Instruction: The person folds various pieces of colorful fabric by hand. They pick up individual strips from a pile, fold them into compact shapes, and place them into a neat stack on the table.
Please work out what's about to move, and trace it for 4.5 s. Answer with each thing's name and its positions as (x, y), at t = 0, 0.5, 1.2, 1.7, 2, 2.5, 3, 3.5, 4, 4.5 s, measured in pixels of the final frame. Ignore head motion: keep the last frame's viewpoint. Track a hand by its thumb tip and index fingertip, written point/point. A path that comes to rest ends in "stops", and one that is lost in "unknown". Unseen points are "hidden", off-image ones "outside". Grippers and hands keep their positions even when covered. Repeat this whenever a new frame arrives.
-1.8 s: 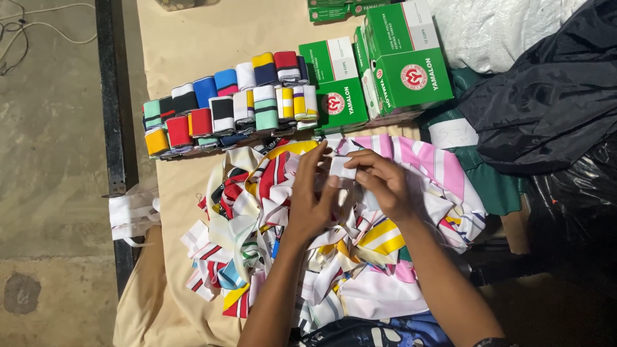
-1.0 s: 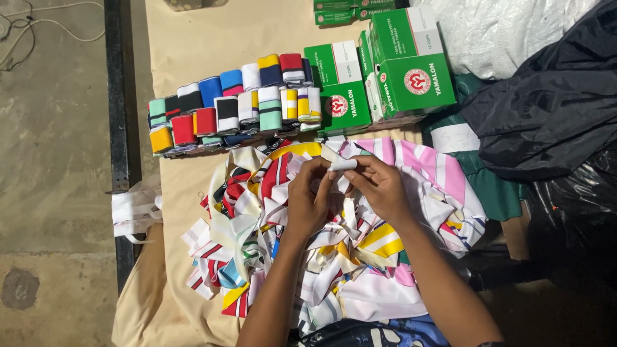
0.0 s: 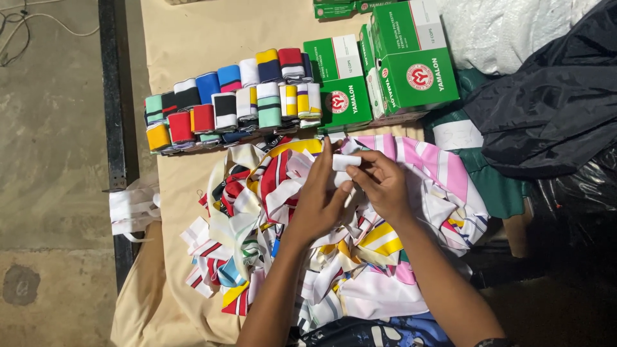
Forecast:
white fabric strip: (345, 165) (341, 170) (351, 165) (346, 173) (340, 165) (342, 164) (341, 166) (344, 167) (356, 168) (370, 174)
left hand: (347, 182)/(327, 138) (327, 173)/(332, 155) (342, 179)/(341, 171) (338, 177)/(337, 161) (331, 170)/(332, 155) (337, 175)/(333, 155) (328, 171)/(328, 150) (338, 180)/(337, 166) (348, 183)/(341, 166) (356, 198)/(353, 199)
right hand: (351, 169)/(351, 157) (347, 174)/(346, 165) (364, 169)/(366, 161) (363, 175)/(353, 173) (340, 181)/(341, 142) (348, 171)/(343, 164) (357, 176)/(346, 163) (351, 174)/(356, 148) (366, 165)/(371, 160) (384, 156)/(394, 149)

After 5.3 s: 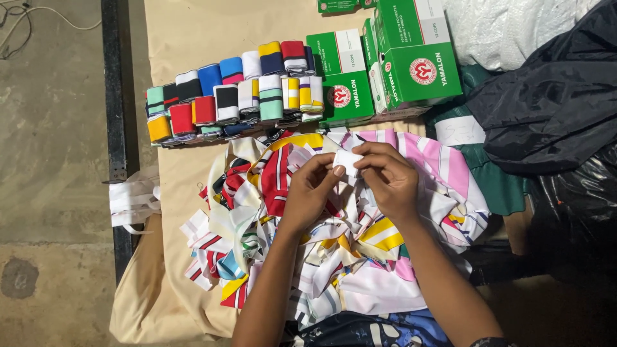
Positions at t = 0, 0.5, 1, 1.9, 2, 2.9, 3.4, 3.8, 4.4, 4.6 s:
white fabric strip: (347, 164) (346, 158) (344, 163) (340, 166) (338, 166) (343, 167) (342, 168) (230, 157) (170, 159) (168, 158)
left hand: (341, 169)/(342, 157) (340, 169)/(334, 155) (341, 170)/(338, 156) (335, 172)/(333, 153) (335, 171)/(331, 152) (339, 170)/(337, 159) (339, 171)/(337, 163) (226, 158)/(225, 151) (163, 158)/(156, 159) (164, 159)/(156, 158)
right hand: (360, 165)/(357, 166) (356, 164)/(352, 155) (359, 167)/(357, 144) (353, 167)/(348, 162) (355, 165)/(347, 163) (353, 165)/(347, 154) (350, 169)/(349, 155) (356, 166)/(354, 150) (349, 170)/(345, 158) (349, 170)/(343, 159)

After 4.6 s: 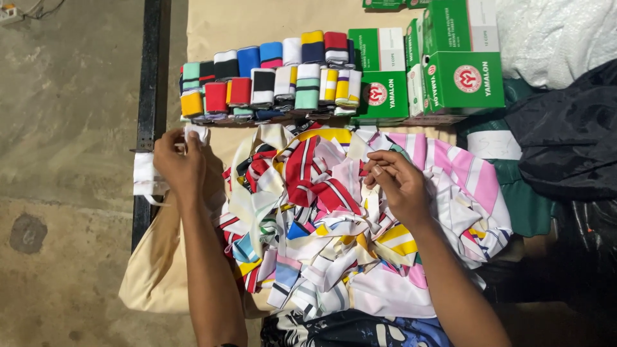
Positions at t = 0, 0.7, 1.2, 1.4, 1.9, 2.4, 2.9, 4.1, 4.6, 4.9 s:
red and white striped fabric strip: (310, 180) (310, 180) (310, 180) (310, 180) (352, 169) (372, 189) (359, 187) (365, 186) (365, 191) (382, 171)
left hand: (191, 135)/(184, 132) (182, 137)/(178, 119) (370, 180)/(369, 161) (363, 164)/(361, 162) (340, 154)/(331, 158) (349, 154)/(343, 137) (365, 200)/(373, 184) (338, 153)/(346, 134) (332, 152)/(346, 142) (381, 179)/(391, 168)
right hand: (377, 169)/(371, 157) (383, 167)/(376, 158) (413, 161)/(400, 160) (402, 163)/(390, 162) (356, 189)/(357, 191) (400, 240)/(399, 235) (389, 166)/(367, 167) (389, 233)/(396, 241) (388, 186)/(373, 187) (403, 153)/(383, 155)

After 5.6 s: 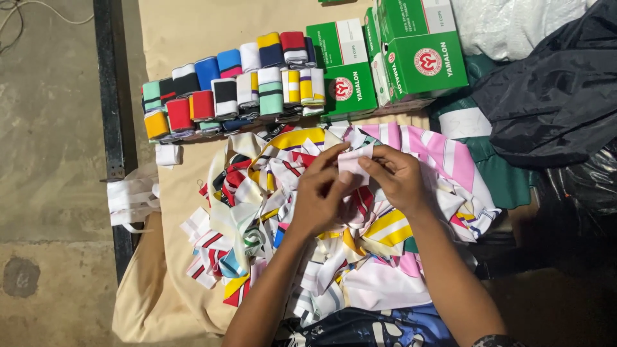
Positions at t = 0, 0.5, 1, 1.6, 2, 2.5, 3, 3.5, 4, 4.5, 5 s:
red and white striped fabric strip: (355, 172) (350, 179) (350, 174) (343, 174) (342, 168) (340, 165) (344, 174) (340, 171) (341, 168) (345, 175) (343, 175)
left hand: (349, 175)/(352, 186) (335, 166)/(340, 154) (346, 169)/(340, 153) (337, 161)/(339, 162) (340, 170)/(338, 163) (332, 162)/(337, 154) (335, 170)/(335, 168) (339, 173)/(334, 154) (339, 171)/(336, 162) (333, 174)/(336, 167) (335, 173)/(333, 154)
right hand: (363, 160)/(357, 157) (363, 165)/(352, 172) (371, 167)/(349, 145) (349, 168)/(344, 165) (350, 169)/(348, 162) (357, 165)/(351, 158) (362, 170)/(350, 169) (353, 167)/(350, 160) (350, 170)/(346, 163) (356, 169)/(349, 163) (365, 169)/(350, 165)

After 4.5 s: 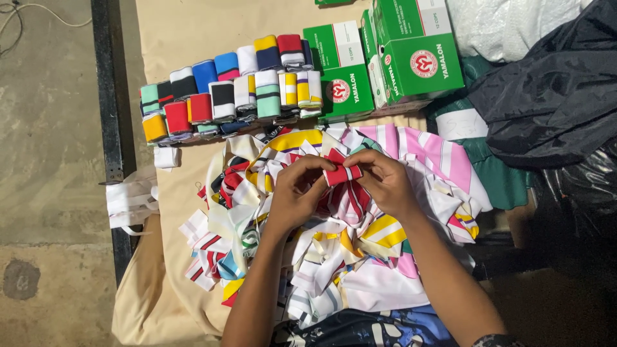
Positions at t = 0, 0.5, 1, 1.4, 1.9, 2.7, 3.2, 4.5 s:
red and white striped fabric strip: (342, 176) (340, 177) (334, 170) (337, 173) (337, 182) (354, 158) (360, 166) (438, 111)
left hand: (330, 175)/(333, 168) (332, 174)/(330, 155) (329, 172)/(327, 165) (334, 180)/(333, 169) (321, 174)/(333, 172) (339, 180)/(339, 168) (337, 206)/(348, 187) (350, 198)/(353, 183)
right hand: (353, 170)/(346, 164) (362, 170)/(347, 166) (348, 177)/(344, 163) (343, 181)/(343, 166) (352, 176)/(345, 177) (368, 160)/(370, 150) (381, 149)/(386, 142) (509, 107)/(518, 94)

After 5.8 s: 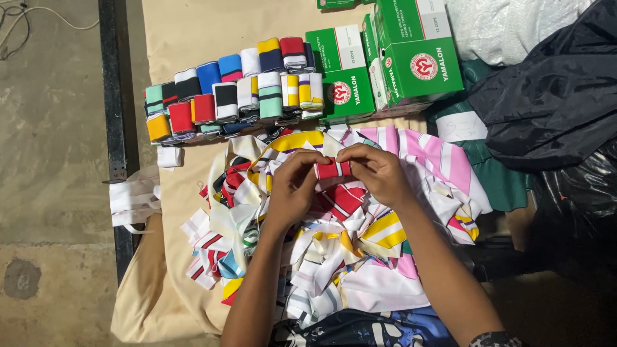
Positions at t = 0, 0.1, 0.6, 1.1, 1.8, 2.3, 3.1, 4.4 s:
red and white striped fabric strip: (333, 172) (332, 170) (328, 166) (327, 169) (334, 159) (334, 166) (323, 156) (331, 167)
left hand: (321, 165)/(327, 160) (313, 165)/(326, 159) (326, 163)/(327, 159) (331, 167)/(323, 158) (328, 166)/(324, 157) (307, 159)/(319, 144) (319, 159)/(321, 153) (311, 165)/(325, 157)
right hand: (348, 162)/(340, 157) (350, 161)/(342, 155) (343, 169)/(343, 144) (340, 171)/(337, 160) (344, 166)/(341, 156) (356, 166)/(346, 161) (342, 163)/(342, 135) (355, 161)/(348, 160)

